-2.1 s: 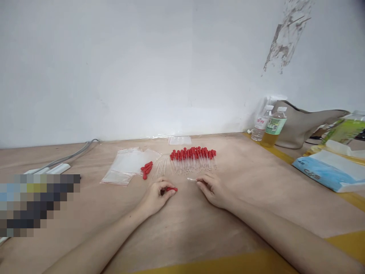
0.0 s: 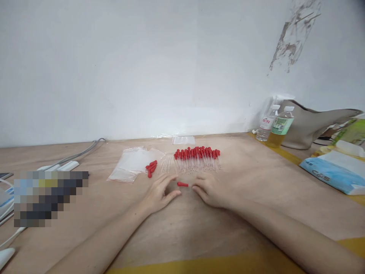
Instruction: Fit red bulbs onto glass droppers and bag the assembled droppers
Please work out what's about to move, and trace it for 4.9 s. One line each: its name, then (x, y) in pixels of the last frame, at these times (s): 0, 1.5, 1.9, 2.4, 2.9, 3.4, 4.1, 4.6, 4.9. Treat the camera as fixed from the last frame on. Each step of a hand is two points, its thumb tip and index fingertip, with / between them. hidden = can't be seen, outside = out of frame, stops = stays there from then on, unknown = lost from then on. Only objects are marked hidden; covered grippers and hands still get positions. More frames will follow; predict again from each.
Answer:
red rubber bulb: hidden (144, 172) (169, 180) (176, 184) (178, 185) (180, 193) (178, 193) (188, 155) (178, 154)
clear glass dropper tube: hidden hidden (190, 184) (192, 180) (188, 185) (189, 191) (187, 191) (194, 168) hidden
left hand: (178, 190)/(179, 178) (147, 173)/(149, 167) (169, 183)/(171, 173) (179, 186)/(181, 186) (181, 188)/(184, 188) (184, 194)/(186, 198) (183, 193)/(185, 194) (153, 171)/(151, 169) (152, 172)/(152, 172)

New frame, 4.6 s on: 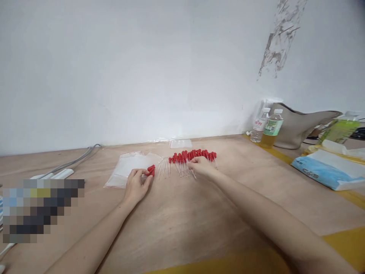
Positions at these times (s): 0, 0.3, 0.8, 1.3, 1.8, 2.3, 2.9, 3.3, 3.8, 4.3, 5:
red rubber bulb: (185, 159) (176, 158) hidden hidden hidden hidden hidden hidden hidden hidden hidden
red rubber bulb: hidden hidden hidden hidden (152, 165) (162, 171) (179, 180) (179, 181) (178, 186) (180, 193) (180, 196)
clear glass dropper tube: hidden hidden hidden hidden (198, 176) (200, 177) (197, 180) (189, 180) (188, 186) (190, 192) (189, 196)
left hand: (151, 176)/(150, 175) (151, 177)/(150, 177) (152, 176)/(151, 175) (150, 175)/(149, 168) (152, 166)/(151, 169) (152, 164)/(150, 168) (180, 183)/(181, 179) (180, 182)/(181, 180) (182, 187)/(183, 187) (185, 194)/(186, 194) (186, 198)/(188, 199)
right hand: (188, 164)/(189, 169) (174, 160)/(176, 164) (169, 165)/(171, 167) (168, 167)/(170, 169) (209, 182)/(204, 176) (210, 180)/(207, 183) (203, 182)/(201, 184) (195, 182)/(192, 182) (194, 187)/(192, 190) (197, 190)/(196, 194) (191, 193)/(195, 203)

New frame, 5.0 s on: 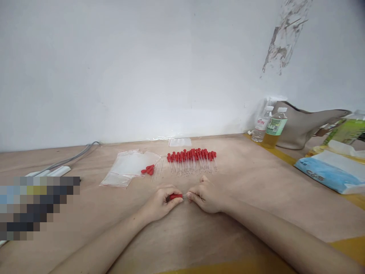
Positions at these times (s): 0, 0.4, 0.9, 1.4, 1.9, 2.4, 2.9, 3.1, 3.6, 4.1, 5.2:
red rubber bulb: (176, 196) (186, 170) (169, 158) hidden hidden hidden hidden hidden hidden hidden hidden
clear glass dropper tube: (185, 196) (197, 186) (172, 170) hidden hidden hidden hidden hidden hidden hidden hidden
red rubber bulb: hidden hidden hidden (146, 173) (144, 167) (177, 183) (176, 183) (175, 184) (179, 194) (177, 193) (173, 193)
clear glass dropper tube: hidden hidden hidden hidden (165, 166) (191, 178) (186, 184) (185, 186) (188, 193) (186, 192) (182, 192)
left hand: (183, 199)/(185, 199) (147, 168)/(147, 166) (148, 171)/(152, 168) (147, 174)/(152, 169) (142, 169)/(143, 163) (177, 186)/(180, 182) (180, 187)/(179, 183) (178, 186)/(179, 187) (182, 195)/(184, 197) (182, 195)/(182, 195) (179, 195)/(181, 195)
right hand: (188, 194)/(192, 204) (191, 180)/(196, 189) (170, 157)/(175, 161) (163, 166)/(165, 165) (166, 164)/(169, 165) (197, 183)/(195, 183) (193, 188)/(192, 189) (192, 191)/(192, 193) (195, 192)/(194, 195) (190, 191)/(194, 197) (187, 192)/(189, 199)

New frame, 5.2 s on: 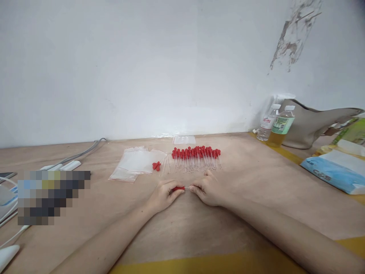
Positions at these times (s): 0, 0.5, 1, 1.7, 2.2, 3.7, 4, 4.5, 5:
red rubber bulb: (179, 188) (179, 152) (181, 152) hidden hidden hidden hidden hidden hidden
clear glass dropper tube: (188, 187) (184, 162) hidden hidden hidden hidden hidden hidden hidden
red rubber bulb: hidden hidden hidden (159, 164) (175, 177) (178, 191) (177, 190) (184, 172) (182, 152)
clear glass dropper tube: hidden hidden hidden hidden (192, 173) (189, 190) (187, 188) (193, 176) (184, 162)
left hand: (184, 190)/(186, 190) (155, 168)/(155, 163) (156, 168)/(160, 164) (158, 169)/(163, 166) (176, 179)/(176, 172) (184, 193)/(185, 192) (184, 192)/(184, 192) (169, 174)/(170, 168) (157, 169)/(159, 163)
right hand: (192, 187)/(194, 194) (181, 155)/(184, 161) (180, 153)/(185, 156) (171, 164)/(173, 164) (202, 177)/(195, 174) (195, 188)/(195, 191) (192, 186)/(195, 193) (196, 177)/(196, 182) (182, 155)/(183, 159)

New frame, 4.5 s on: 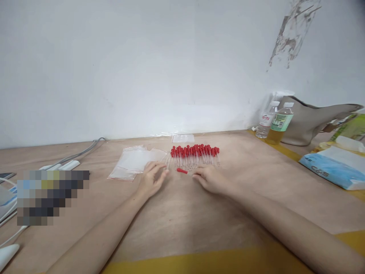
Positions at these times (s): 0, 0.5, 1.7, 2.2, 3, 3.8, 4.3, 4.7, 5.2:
red rubber bulb: (182, 170) (181, 150) hidden hidden hidden hidden hidden hidden hidden
clear glass dropper tube: (192, 174) (183, 161) hidden hidden hidden hidden hidden hidden hidden
red rubber bulb: hidden (155, 165) (155, 165) (172, 176) (174, 178) (175, 186) stops
clear glass dropper tube: hidden hidden hidden (189, 171) (186, 179) (186, 184) stops
left hand: (167, 172)/(168, 167) (156, 168)/(158, 162) (158, 167)/(158, 168) (174, 177)/(175, 176) (177, 180)/(179, 179) (181, 188)/(183, 187) (181, 189)/(183, 186) (180, 186)/(182, 189) (181, 189)/(182, 186)
right hand: (194, 176)/(194, 180) (180, 153)/(182, 158) (172, 162)/(175, 163) (196, 173)/(192, 171) (192, 183)/(191, 183) (190, 183)/(192, 187) stops

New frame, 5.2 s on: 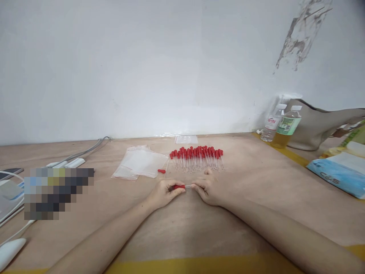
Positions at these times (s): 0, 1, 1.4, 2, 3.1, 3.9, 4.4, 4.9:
red rubber bulb: (179, 186) (193, 149) stops
red rubber bulb: (161, 171) (161, 169) (161, 168) (158, 167) (181, 178) (184, 189) (184, 190) (178, 185)
clear glass dropper tube: (168, 164) (168, 164) (168, 164) (172, 169) (191, 178) (193, 188) (192, 189) (188, 186)
left hand: (184, 190)/(186, 187) (164, 171)/(167, 170) (163, 169)/(164, 169) (162, 169)/(160, 166) (183, 181)/(184, 176) (188, 190)/(189, 192) (188, 191)/(189, 192) (184, 187)/(187, 183)
right hand: (193, 185)/(193, 189) (192, 153)/(195, 159) (181, 157)/(187, 159) (174, 171)/(177, 171) (198, 181)/(191, 176) (197, 185)/(192, 185) (195, 187)/(196, 193) (194, 186)/(192, 192)

